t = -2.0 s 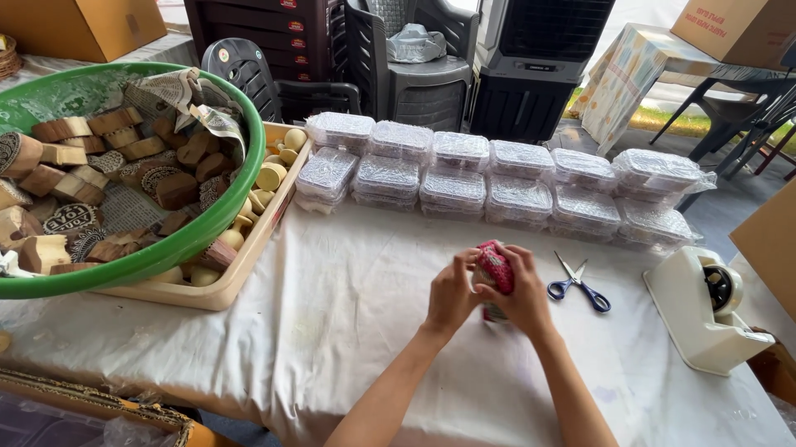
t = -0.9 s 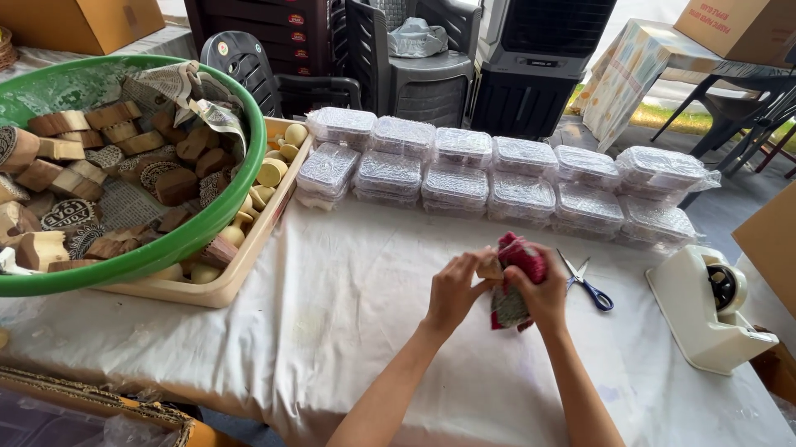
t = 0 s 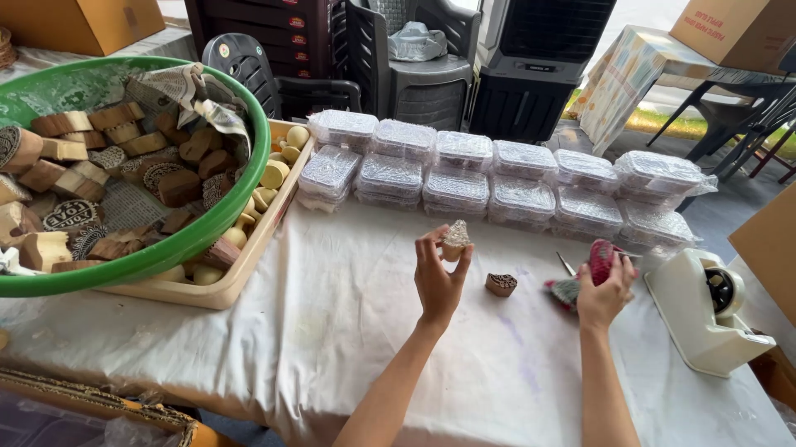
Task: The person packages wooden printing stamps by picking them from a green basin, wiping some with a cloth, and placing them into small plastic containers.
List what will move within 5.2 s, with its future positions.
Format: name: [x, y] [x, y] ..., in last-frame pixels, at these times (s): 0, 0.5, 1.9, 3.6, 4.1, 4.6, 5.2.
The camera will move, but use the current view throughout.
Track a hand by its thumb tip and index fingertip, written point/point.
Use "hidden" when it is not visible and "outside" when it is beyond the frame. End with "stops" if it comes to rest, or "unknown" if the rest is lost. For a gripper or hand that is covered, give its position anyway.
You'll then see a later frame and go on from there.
red and green knitted cloth: [593, 271] [616, 289] stops
light teardrop-shaped wooden stamp: [455, 241] [469, 275] [478, 278] stops
left hand: [475, 246]/[449, 230] [481, 301]/[466, 253] [495, 264]/[483, 240] unknown
right hand: [582, 262]/[608, 258] [501, 300]/[504, 264] [503, 275]/[511, 259] [495, 283]/[501, 264] [494, 283]/[500, 265] [493, 283]/[498, 265] [547, 260]/[518, 244]

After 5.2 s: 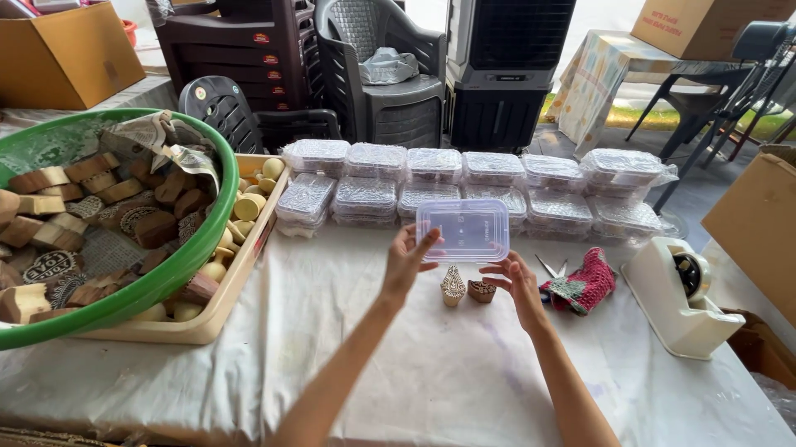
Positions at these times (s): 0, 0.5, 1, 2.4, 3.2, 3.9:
clear plastic hinged container: [461, 230] [461, 271] [471, 327] [522, 261] [403, 232] [437, 243]
left hand: [436, 235]/[432, 232] [428, 257]/[425, 243] [460, 280]/[460, 276] [453, 276]/[453, 268] [391, 248]/[390, 241] [407, 249]/[413, 243]
right hand: [514, 264]/[489, 251] [489, 271]/[492, 247] [509, 266]/[456, 280] [568, 251]/[509, 237] [455, 290]/[478, 252] [486, 275]/[497, 252]

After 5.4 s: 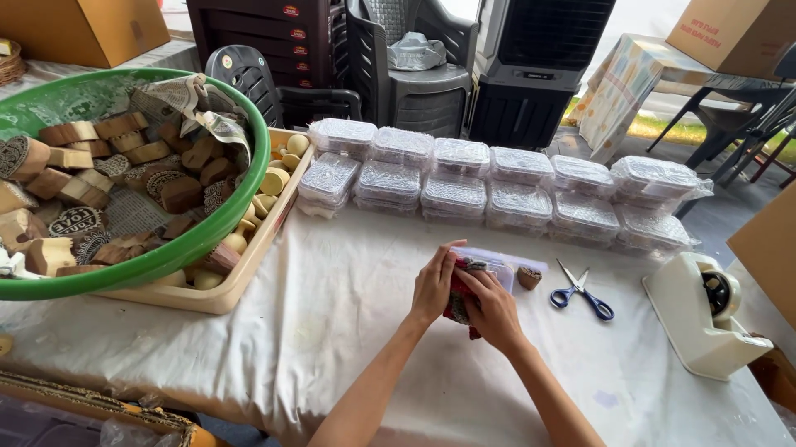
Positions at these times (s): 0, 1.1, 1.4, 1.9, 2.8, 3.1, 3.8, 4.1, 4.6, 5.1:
red and green knitted cloth: [463, 296] [475, 276] [475, 274] [470, 315] [465, 296] [463, 297] [464, 299] [484, 293] [475, 306] [474, 292]
left hand: [453, 252]/[462, 242] [451, 253]/[464, 259] [446, 250]/[458, 252] [456, 258]/[461, 261] stops
right hand: [468, 297]/[459, 268] [469, 299]/[454, 280] [482, 290]/[470, 267] [465, 306]/[465, 300] [465, 296]/[452, 276] [467, 304]/[456, 299] [463, 297]/[458, 269] [488, 287]/[493, 270] [472, 296]/[469, 288] [472, 287]/[476, 260]

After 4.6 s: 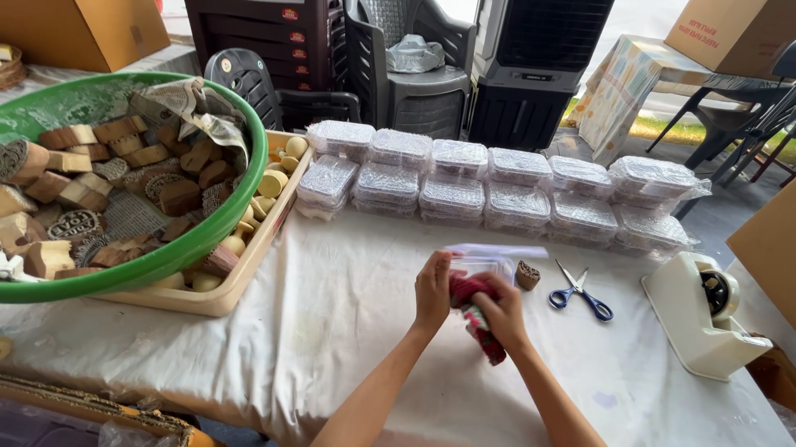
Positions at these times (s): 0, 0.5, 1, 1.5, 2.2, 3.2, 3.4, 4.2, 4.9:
red and green knitted cloth: [475, 305] [474, 291] [471, 315] [541, 273] [543, 274] [513, 283] [516, 283] [513, 286] [527, 278]
small dark wooden stamp: [527, 276] [527, 276] [527, 276] [527, 276] hidden [495, 271] [492, 271] [494, 272] [458, 253]
clear plastic hinged container: [483, 268] [493, 261] [492, 269] [448, 247] [466, 284] [476, 296] stops
left hand: [446, 254]/[457, 257] [451, 254]/[460, 258] [454, 255]/[465, 261] [407, 237]/[424, 235] [443, 265]/[427, 258] [496, 288]/[490, 252] [498, 291]/[489, 252] [491, 286]/[485, 264] [463, 263]/[462, 239]
right hand: [473, 295]/[470, 287] [473, 286]/[477, 259] [472, 305]/[465, 300] [550, 265]/[545, 251] [531, 265]/[550, 248] [503, 274]/[503, 261] [501, 273]/[507, 269] [495, 281]/[501, 265] [514, 264]/[527, 258]

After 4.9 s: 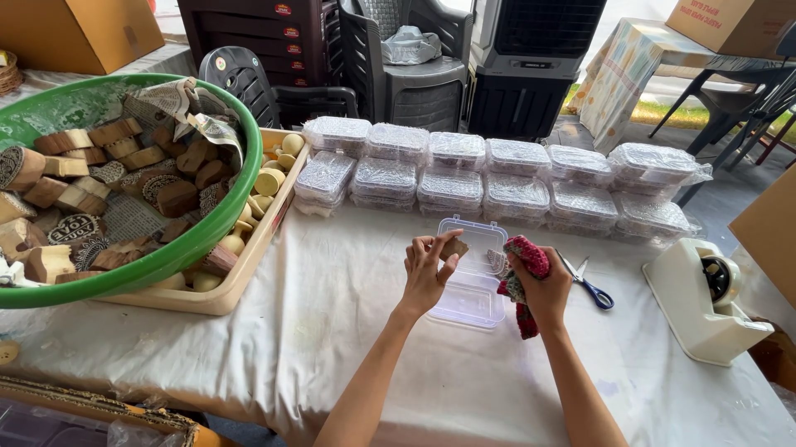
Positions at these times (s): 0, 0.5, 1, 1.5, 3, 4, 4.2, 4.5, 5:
red and green knitted cloth: [524, 271] [526, 271] [532, 269] [517, 279] [549, 272] [538, 280] [560, 287] stops
light teardrop-shaped wooden stamp: [496, 262] [496, 262] [496, 262] [498, 257] [533, 249] [479, 271] [481, 270] [500, 271] [496, 282]
small dark wooden stamp: [453, 248] [457, 271] [455, 295] [452, 297] [453, 286] [453, 286] [453, 286] [453, 286] [465, 281]
clear plastic hinged container: [469, 287] [469, 287] [469, 287] [469, 287] [472, 283] [483, 273] stops
left hand: [459, 258]/[457, 234] [459, 288]/[457, 277] [458, 296]/[451, 282] [464, 300]/[453, 287] [442, 320]/[447, 272] [481, 284]/[477, 256] [480, 285]/[480, 258] [482, 290]/[470, 255] [475, 292]/[470, 270]
right hand: [510, 257]/[523, 251] [513, 258]/[528, 253] [524, 255]/[539, 246] [502, 273]/[516, 254] [552, 260]/[550, 254] [531, 270]/[554, 256] [500, 273]/[502, 250] [497, 282]/[506, 261] [495, 283]/[513, 284]

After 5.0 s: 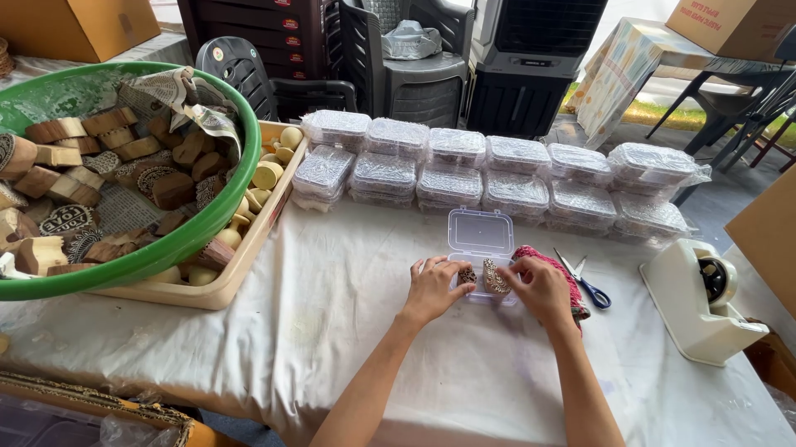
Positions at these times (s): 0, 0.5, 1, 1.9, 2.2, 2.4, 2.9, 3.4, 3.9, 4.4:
left hand: [474, 289]/[469, 266] [467, 280]/[466, 273] [472, 284]/[466, 271] [452, 266]/[439, 246] [454, 259]/[446, 253] [460, 272]/[449, 251] [461, 271]/[452, 254] [465, 267]/[459, 253] [462, 256]/[450, 245] [473, 280]/[463, 264]
right hand: [495, 280]/[512, 280] [497, 280]/[506, 278] [510, 271]/[511, 260] [516, 272]/[523, 238] [526, 267]/[512, 265] [519, 269]/[511, 268] [508, 275]/[507, 262] [533, 265]/[534, 247] [513, 258]/[550, 248] [481, 282]/[499, 267]

